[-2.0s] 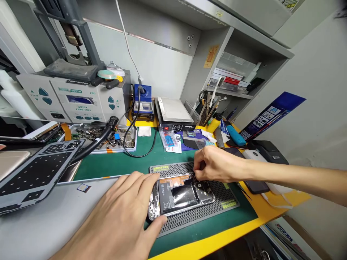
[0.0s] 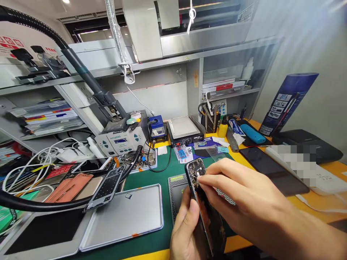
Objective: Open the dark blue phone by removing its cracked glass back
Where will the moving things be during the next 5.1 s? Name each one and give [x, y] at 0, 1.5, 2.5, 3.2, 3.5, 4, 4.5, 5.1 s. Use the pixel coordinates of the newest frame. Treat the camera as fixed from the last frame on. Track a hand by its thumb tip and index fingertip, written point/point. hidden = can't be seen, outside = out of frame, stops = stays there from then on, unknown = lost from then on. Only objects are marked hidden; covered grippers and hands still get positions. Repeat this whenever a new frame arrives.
opened phone with exposed battery: [205, 208] [195, 205] [193, 203] [194, 208] [192, 208] [193, 214] [190, 213] [190, 217]
left hand: [194, 199]/[198, 184] [184, 201]/[186, 183] [181, 199]/[184, 184] [177, 199]/[191, 186] [176, 202]/[192, 191] [181, 210]/[194, 192] [177, 205]/[193, 190] [178, 210]/[192, 194]
right hand: [211, 189]/[199, 186] [195, 191]/[190, 192] [191, 177]/[194, 188] [184, 172]/[181, 176] [180, 174]/[176, 179] [187, 178]/[191, 184] [185, 178]/[182, 179] [191, 180]/[188, 187]

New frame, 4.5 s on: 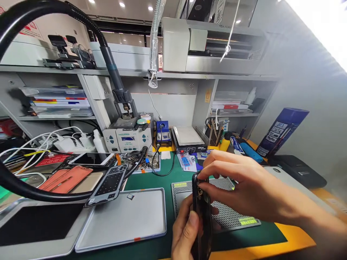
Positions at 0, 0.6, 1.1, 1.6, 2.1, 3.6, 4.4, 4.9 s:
opened phone with exposed battery: [202, 218] [204, 222] [201, 219] [195, 215] [197, 218] [191, 217] [206, 203] [200, 203]
left hand: [192, 209]/[203, 197] [195, 213]/[204, 200] [191, 212]/[203, 200] [183, 208]/[199, 198] [186, 212]/[202, 200] [175, 207]/[195, 200] [189, 227]/[167, 184] [184, 228]/[178, 191]
right hand: [205, 182]/[203, 182] [210, 185]/[209, 190] [205, 183]/[205, 189] [203, 191]/[202, 196] [193, 184]/[196, 187] [194, 193]/[195, 197] [226, 224]/[202, 176] [216, 216]/[193, 184]

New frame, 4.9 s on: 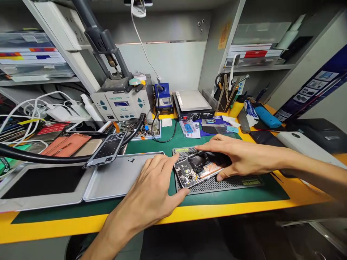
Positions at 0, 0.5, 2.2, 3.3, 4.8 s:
perforated metal tweezers: hidden hidden hidden [216, 204] [204, 203]
left hand: [184, 187]/[179, 156] [181, 188]/[181, 160] [174, 179]/[179, 160] [179, 186]/[180, 163] [181, 188]/[179, 160]
right hand: [218, 178]/[196, 149] [250, 147]/[254, 147] [222, 86]/[225, 80] [219, 220]/[205, 202] [202, 212]/[198, 211]

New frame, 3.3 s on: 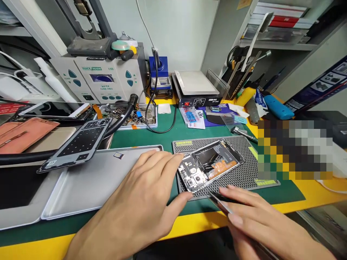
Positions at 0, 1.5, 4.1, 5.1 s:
perforated metal tweezers: [233, 216] [214, 211] hidden hidden
left hand: [183, 190]/[186, 161] [185, 192]/[183, 157] [189, 186]/[185, 152] unknown
right hand: [233, 232]/[224, 218] [214, 224]/[207, 222] unknown

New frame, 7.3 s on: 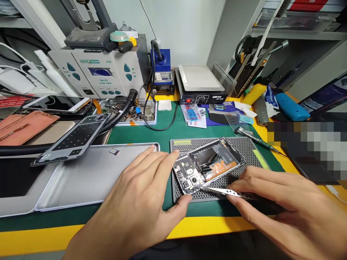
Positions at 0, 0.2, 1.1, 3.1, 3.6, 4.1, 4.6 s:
perforated metal tweezers: [230, 193] [230, 193] [228, 198] hidden [226, 187] stops

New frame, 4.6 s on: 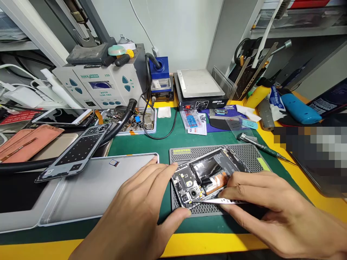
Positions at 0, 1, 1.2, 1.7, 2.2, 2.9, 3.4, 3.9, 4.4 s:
opened phone with exposed battery: [205, 176] [204, 176] [205, 176] [205, 177] [205, 178] [211, 172] [215, 172] [205, 174] [205, 173]
perforated metal tweezers: [226, 201] [229, 197] [229, 198] [229, 198] [226, 205] [269, 168] [241, 174] [242, 177] [243, 179]
left hand: [179, 204]/[181, 170] [179, 206]/[179, 169] [180, 206]/[180, 168] [180, 205]/[176, 166] [179, 205]/[177, 167] [184, 212]/[194, 212] [201, 206]/[196, 223] [184, 204]/[184, 216] [179, 209]/[185, 215]
right hand: [230, 205]/[220, 207] [233, 202]/[217, 199] [234, 200]/[222, 202] [233, 199]/[219, 199] [232, 205]/[221, 209] [259, 176]/[252, 164] [238, 179]/[227, 171] [239, 182]/[227, 170] [239, 185]/[227, 170]

